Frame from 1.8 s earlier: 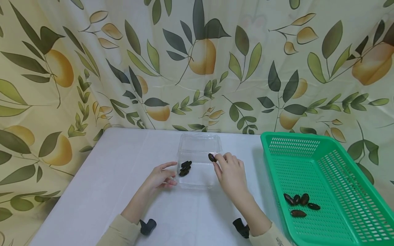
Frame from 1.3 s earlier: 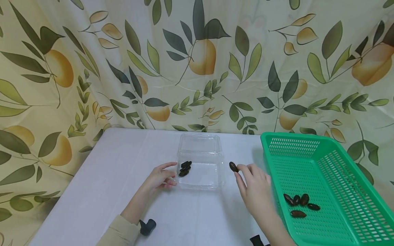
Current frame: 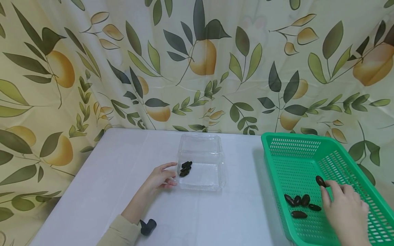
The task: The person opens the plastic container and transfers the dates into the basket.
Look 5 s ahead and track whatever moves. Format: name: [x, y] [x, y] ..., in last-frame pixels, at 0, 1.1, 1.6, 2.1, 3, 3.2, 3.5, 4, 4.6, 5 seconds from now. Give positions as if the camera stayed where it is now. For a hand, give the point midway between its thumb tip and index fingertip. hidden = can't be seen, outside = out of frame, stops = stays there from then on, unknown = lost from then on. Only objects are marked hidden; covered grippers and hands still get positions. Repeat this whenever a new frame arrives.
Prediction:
dark brown date: [320, 181] [328, 196] [310, 199] stops
right hand: [330, 185] [340, 198] [335, 192] [302, 178] [245, 167] [233, 165] [217, 164] [200, 168] [195, 172] [195, 174]

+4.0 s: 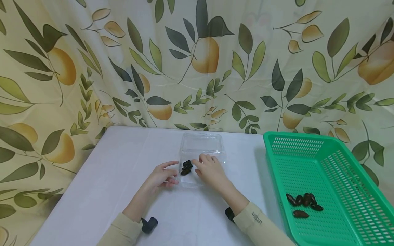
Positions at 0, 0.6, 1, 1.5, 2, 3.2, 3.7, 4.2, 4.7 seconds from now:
dark brown date: [186, 172] [186, 172] [186, 173] [186, 174] [187, 172] [208, 163] [233, 167] [260, 173] [292, 182]
right hand: [201, 167] [196, 170] [196, 173] [195, 174] [195, 172] [218, 164] [243, 169] [269, 176] [300, 182]

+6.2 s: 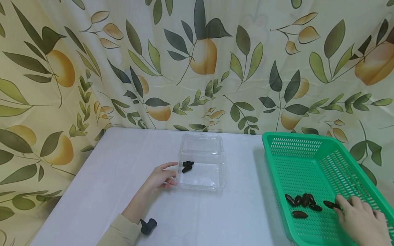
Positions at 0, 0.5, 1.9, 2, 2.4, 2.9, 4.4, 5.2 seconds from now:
dark brown date: [331, 205] [334, 215] stops
right hand: [341, 210] [342, 210] [261, 178] [254, 176] [233, 168] [212, 166] [198, 169] [197, 168]

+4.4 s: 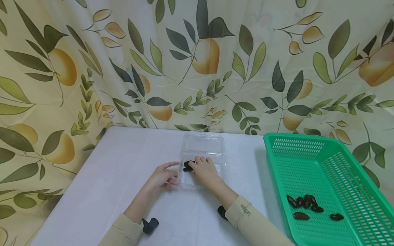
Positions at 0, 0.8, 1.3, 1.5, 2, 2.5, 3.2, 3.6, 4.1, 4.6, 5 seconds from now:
long dark date: [188, 169] [189, 168] [191, 164] [196, 161] [215, 164] [242, 171] [281, 184] [302, 191] [319, 204] [323, 212] [320, 219]
right hand: [199, 169] [198, 168] [201, 164] [206, 162] [226, 167] [251, 175] [288, 185] [309, 194] [324, 205] [330, 215] [328, 210]

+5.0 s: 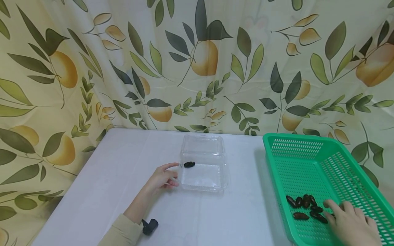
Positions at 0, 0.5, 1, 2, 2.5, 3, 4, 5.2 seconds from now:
right hand: [327, 210] [307, 195] [277, 186] [228, 162] [212, 160] [200, 162] [200, 165] [197, 166]

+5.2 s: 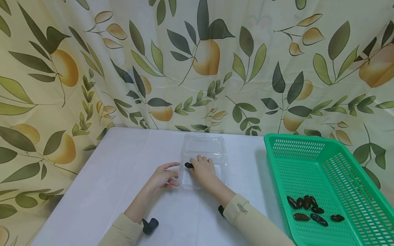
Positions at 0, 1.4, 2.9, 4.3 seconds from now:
dark wrinkled date: [190, 165] [224, 174] [294, 184] [284, 187]
right hand: [198, 166] [233, 177] [302, 188] [298, 189]

